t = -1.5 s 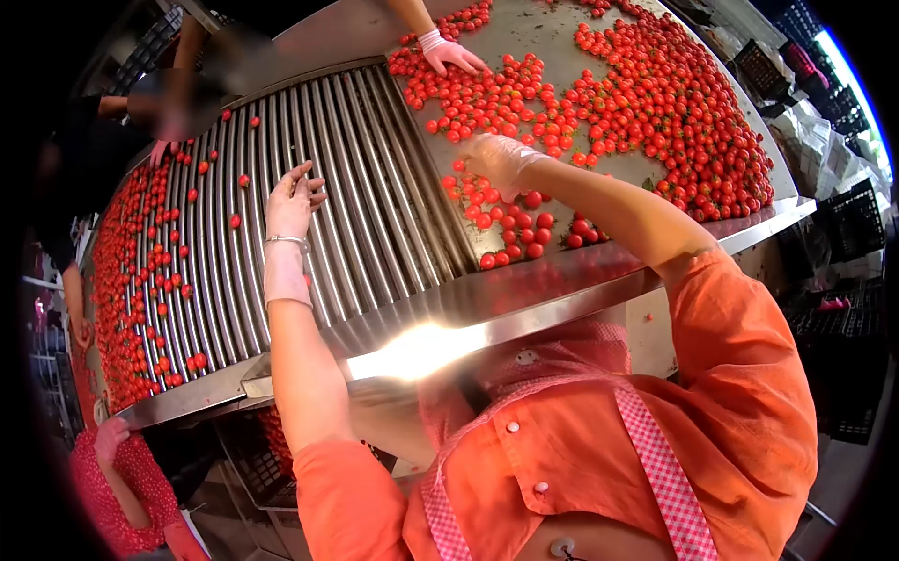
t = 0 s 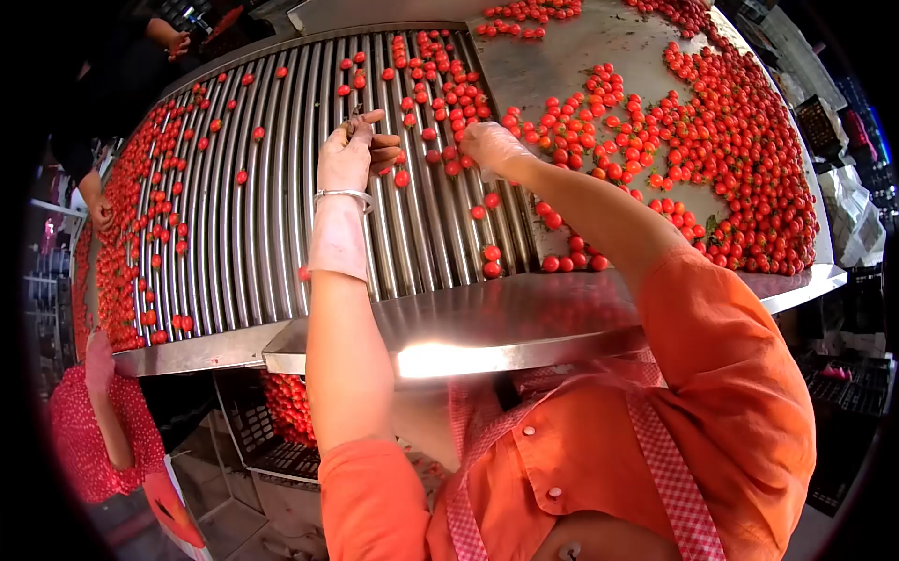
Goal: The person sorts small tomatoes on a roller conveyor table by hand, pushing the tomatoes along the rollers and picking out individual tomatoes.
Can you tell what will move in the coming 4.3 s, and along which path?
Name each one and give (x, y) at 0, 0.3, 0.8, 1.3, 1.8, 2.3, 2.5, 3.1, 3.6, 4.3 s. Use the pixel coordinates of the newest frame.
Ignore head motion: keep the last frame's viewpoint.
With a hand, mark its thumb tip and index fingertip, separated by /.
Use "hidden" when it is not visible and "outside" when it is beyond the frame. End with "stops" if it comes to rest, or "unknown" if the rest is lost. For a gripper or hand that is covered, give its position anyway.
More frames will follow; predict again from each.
handful of small red tomatoes: hidden hidden hidden (309, 164) (322, 147) (326, 152) (312, 176) (305, 195) (333, 172) (361, 158)
left hand: (365, 117)/(381, 115) (340, 118)/(354, 110) (327, 147)/(337, 129) (289, 151)/(297, 127) (304, 134)/(315, 108) (306, 140)/(314, 118) (300, 165)/(299, 154) (283, 188)/(285, 175) (308, 161)/(315, 151) (339, 148)/(346, 131)
right hand: (466, 154)/(469, 148) (468, 151)/(457, 143) (389, 137)/(391, 134) (371, 95)/(374, 99) (583, 186)/(579, 180) (513, 191)/(503, 167) (480, 190)/(478, 155) (363, 200)/(355, 177) (483, 174)/(477, 138) (543, 158)/(538, 144)

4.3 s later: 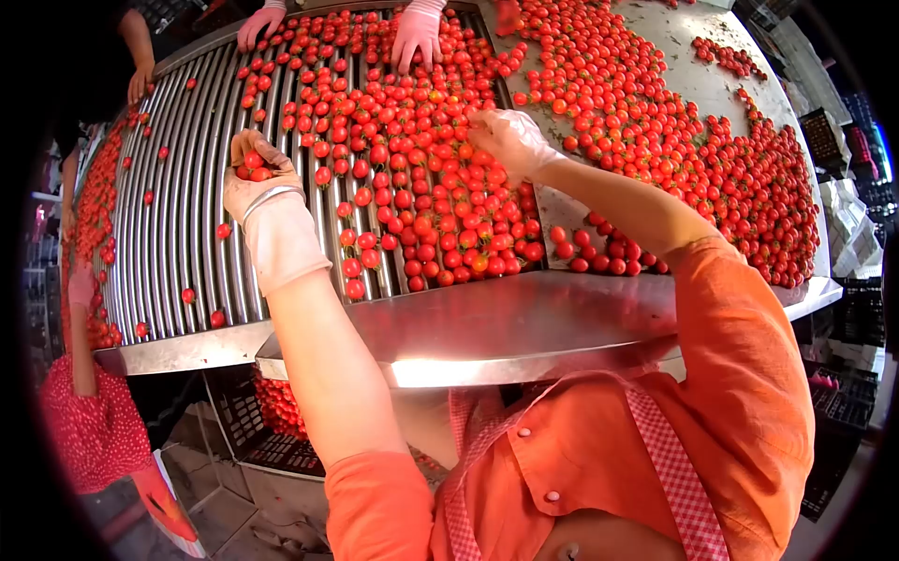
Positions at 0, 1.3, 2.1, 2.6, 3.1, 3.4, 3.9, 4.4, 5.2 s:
handful of small red tomatoes: (254, 167) (303, 153) (367, 116) (329, 162) (349, 431) hidden hidden hidden hidden
left hand: (231, 158)/(234, 139) (273, 149)/(287, 122) (326, 91)/(366, 65) (275, 162)/(315, 109) (321, 433)/(322, 423) (351, 426)/(317, 426) (364, 201)/(342, 197) (332, 160)/(351, 150) (517, 193)/(512, 186)
right hand: (479, 148)/(476, 130) (423, 148)/(398, 128) (430, 154)/(413, 125) (524, 200)/(506, 183) (463, 207)/(441, 199) (451, 222)/(420, 209) (575, 195)/(560, 186) (667, 190)/(654, 185) (682, 185)/(666, 182)

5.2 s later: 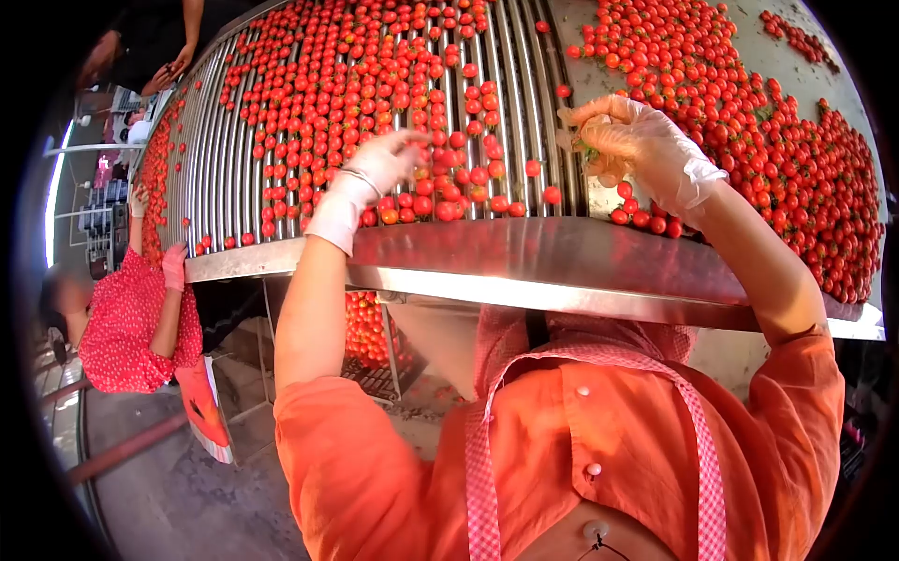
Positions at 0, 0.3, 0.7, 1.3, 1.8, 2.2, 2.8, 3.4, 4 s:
handful of small red tomatoes: (593, 144) (590, 152) (597, 124) (351, 250) hidden hidden hidden hidden hidden
left hand: (409, 153)/(417, 144) (376, 204)/(374, 205) (521, 126)/(554, 147) (311, 244)/(334, 212) (278, 264)/(261, 261) (268, 219)/(258, 216) (271, 250)/(237, 246) (461, 97)/(438, 77) (459, 151)/(444, 117)
right hand: (584, 128)/(572, 126) (584, 129)/(568, 128) (579, 138)/(565, 111) (593, 167)/(563, 101) (596, 159)/(571, 122) (645, 183)/(626, 162) (660, 161)/(646, 147) (664, 154)/(652, 135) (669, 163)/(656, 143)

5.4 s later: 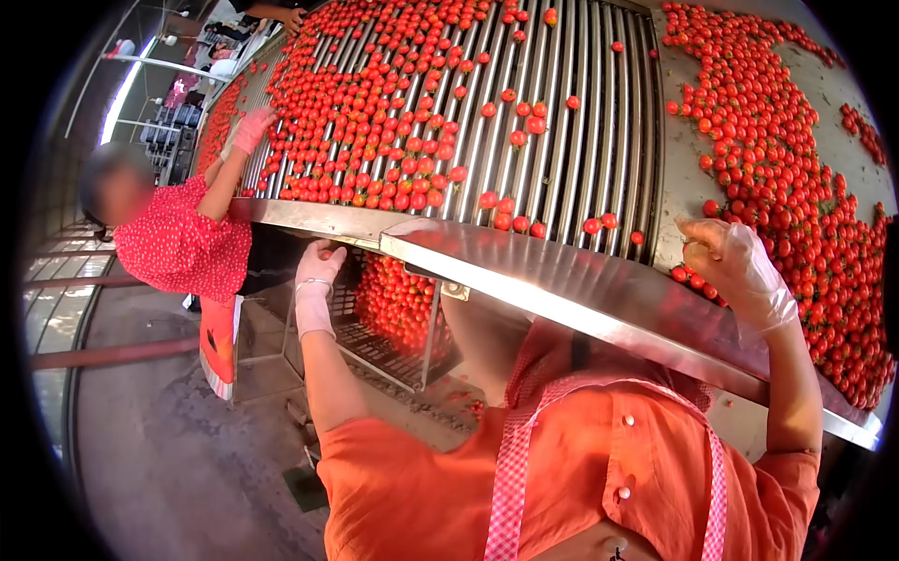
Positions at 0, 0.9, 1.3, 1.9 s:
left hand: (338, 242)/(323, 237) (425, 131)/(416, 126) (427, 126)/(420, 130) (361, 262)/(356, 254)
right hand: (697, 254)/(689, 226) (712, 254)/(705, 231) (720, 267)/(717, 255) (716, 261)/(707, 240)

